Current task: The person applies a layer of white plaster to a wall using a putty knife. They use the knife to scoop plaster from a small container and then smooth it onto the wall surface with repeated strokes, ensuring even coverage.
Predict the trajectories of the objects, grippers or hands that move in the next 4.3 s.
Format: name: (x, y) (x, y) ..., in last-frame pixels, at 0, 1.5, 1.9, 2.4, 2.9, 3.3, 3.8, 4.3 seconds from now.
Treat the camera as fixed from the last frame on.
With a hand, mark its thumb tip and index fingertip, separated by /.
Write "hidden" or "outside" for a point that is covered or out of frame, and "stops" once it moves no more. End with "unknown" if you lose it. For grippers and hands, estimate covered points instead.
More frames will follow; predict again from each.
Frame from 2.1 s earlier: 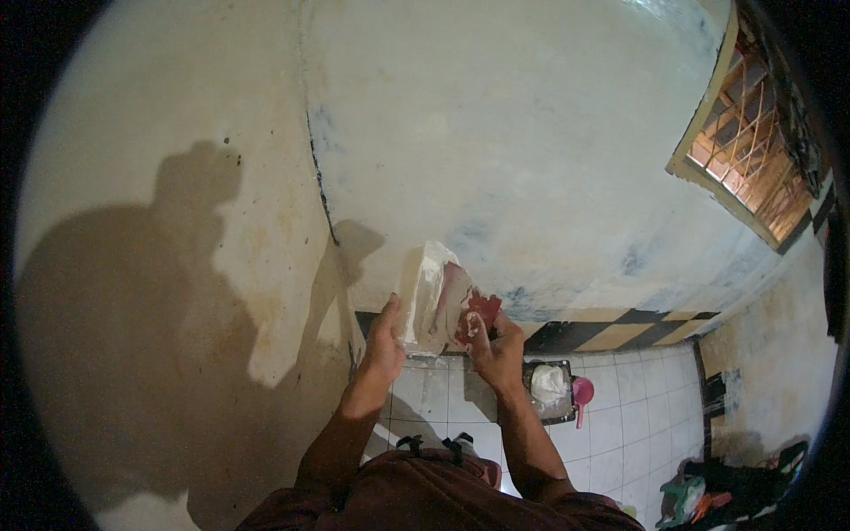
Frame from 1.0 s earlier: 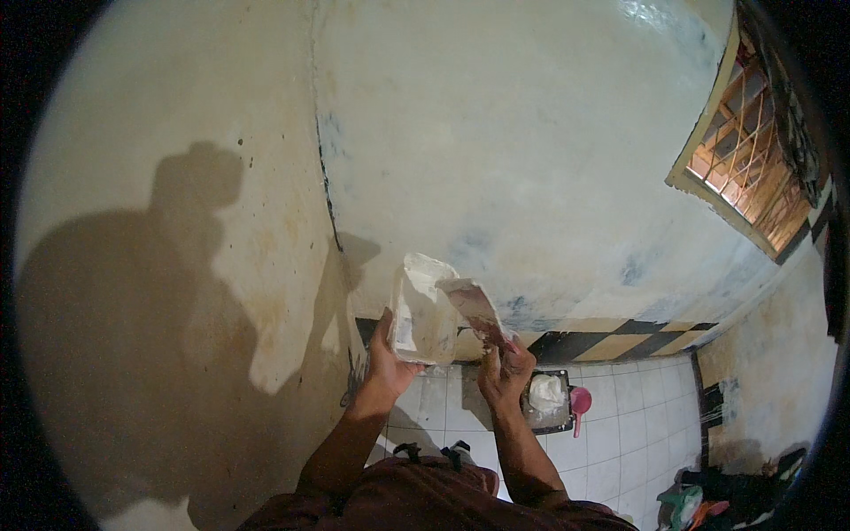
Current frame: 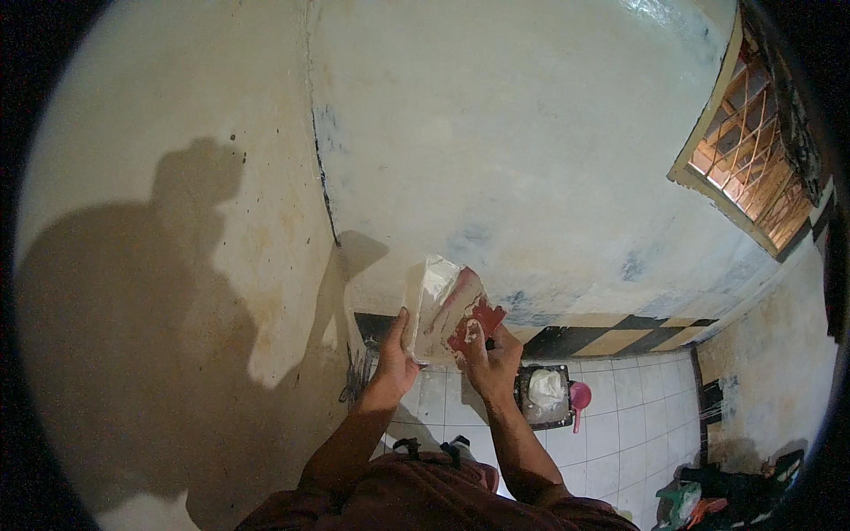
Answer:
white plastic plaster tub: (433, 308) (406, 326) (407, 313) (414, 304) (414, 305) (385, 336) (372, 343) (375, 352)
red putty knife: (467, 311) (473, 299) (444, 311) (475, 307) (533, 241) (587, 29) (505, 70) (629, 23)
left hand: (399, 310)/(422, 306) (373, 320)/(406, 312) (371, 317)/(402, 310) (378, 307)/(413, 300) (376, 307)/(413, 300) (348, 339)/(389, 326) (335, 345)/(369, 331) (342, 353)/(376, 339)
right hand: (475, 324)/(471, 316) (494, 307)/(485, 303) (456, 324)/(454, 322) (487, 318)/(479, 313) (541, 257)/(537, 247) (578, 63)/(584, 48) (496, 94)/(493, 73) (617, 25)/(617, 37)

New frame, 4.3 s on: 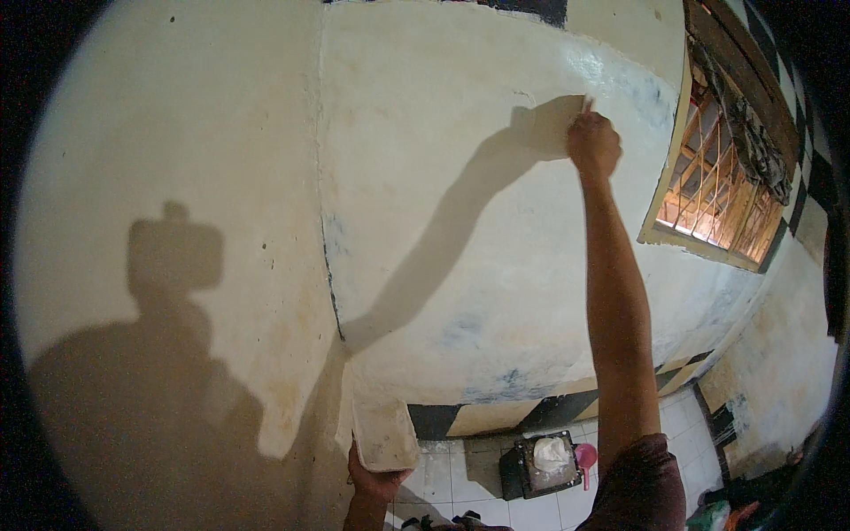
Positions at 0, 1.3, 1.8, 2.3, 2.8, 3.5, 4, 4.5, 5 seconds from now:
white plastic plaster tub: (385, 435) (379, 439) (375, 441) (378, 437) (393, 436) (406, 422) (413, 427) (408, 426) (416, 414)
red putty knife: (587, 112) (609, 151) (515, 160) (556, 204) (565, 122) (596, 191) (633, 141) (568, 157) (580, 233)
left hand: (354, 437)/(385, 424) (348, 445)/(378, 430) (343, 447)/(373, 430) (352, 441)/(383, 425) (363, 442)/(393, 424) (377, 427)/(406, 411) (384, 434)/(412, 415) (379, 433)/(406, 413) (387, 419)/(418, 405)
right hand: (577, 117)/(578, 126) (608, 146)/(604, 155) (509, 167)/(511, 151) (570, 215)/(571, 211) (557, 136)/(563, 139) (601, 212)/(594, 197) (624, 146)/(630, 146) (570, 169)/(566, 149) (591, 253)/(585, 235)

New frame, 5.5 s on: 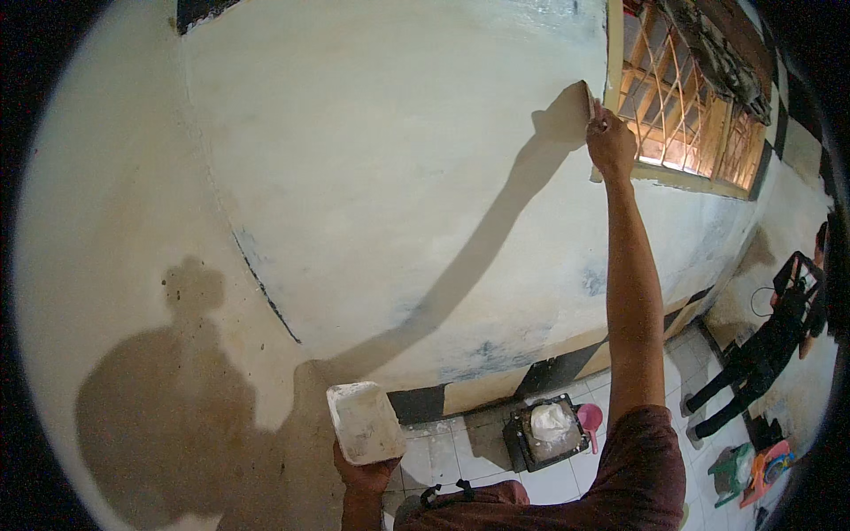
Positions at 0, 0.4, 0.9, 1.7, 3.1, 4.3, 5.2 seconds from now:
white plastic plaster tub: (365, 423) (361, 418) (358, 424) (360, 435) (345, 442) (350, 433) (356, 425)
red putty knife: (592, 106) (406, 190) (435, 159) (461, 140) (331, 224) (365, 171) (517, 172)
left hand: (338, 432)/(365, 412) (334, 429)/(360, 408) (329, 436)/(355, 414) (332, 446)/(359, 423) (320, 458)/(344, 432) (320, 444)/(348, 422) (328, 436)/(358, 417)
right hand: (595, 116)/(598, 110) (427, 212)/(423, 195) (446, 189)/(430, 170) (460, 173)/(464, 164) (352, 247)/(346, 231) (362, 204)/(364, 189) (529, 193)/(517, 168)

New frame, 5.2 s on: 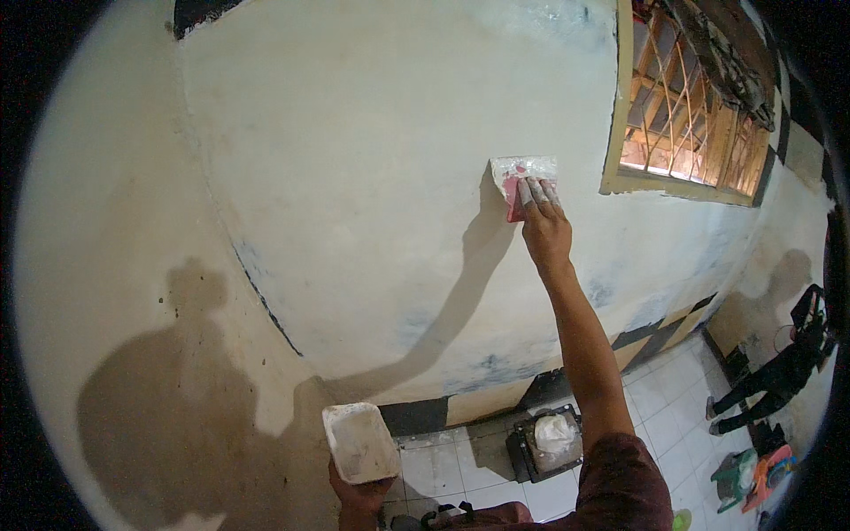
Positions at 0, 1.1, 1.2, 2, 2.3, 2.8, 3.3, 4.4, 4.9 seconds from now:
white plastic plaster tub: (360, 442) (378, 439) (374, 438) (367, 443) (361, 453) (370, 444) (364, 456) (362, 447) (341, 445)
red putty knife: (525, 185) (412, 234) (386, 257) (549, 265) (585, 172) (393, 348) (563, 199) (593, 160) (395, 318)
left hand: (331, 453)/(362, 433) (349, 447)/(381, 428) (345, 447)/(377, 428) (338, 454)/(366, 432) (334, 463)/(359, 441) (341, 456)/(366, 435) (333, 466)/(359, 444) (333, 458)/(361, 437) (315, 458)/(337, 432)
right hand: (537, 207)/(525, 181) (422, 250)/(433, 232) (415, 264)/(422, 247) (550, 278)/(547, 266) (584, 190)/(587, 180) (415, 363)/(405, 352) (565, 214)/(562, 206) (594, 170)/(596, 166) (406, 328)/(401, 318)

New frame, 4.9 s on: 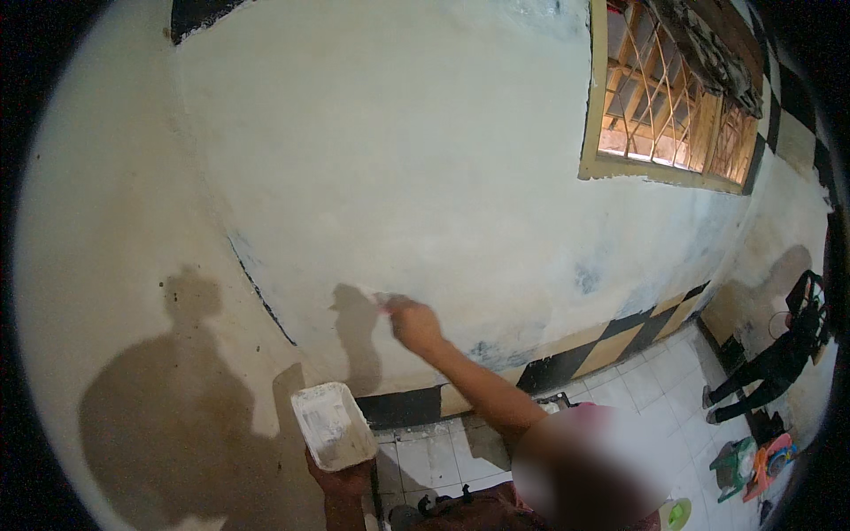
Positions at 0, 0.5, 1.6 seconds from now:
red putty knife: (385, 303) (529, 143) (437, 265)
right hand: (396, 312)/(391, 303) (537, 157)/(539, 147) (447, 279)/(430, 258)

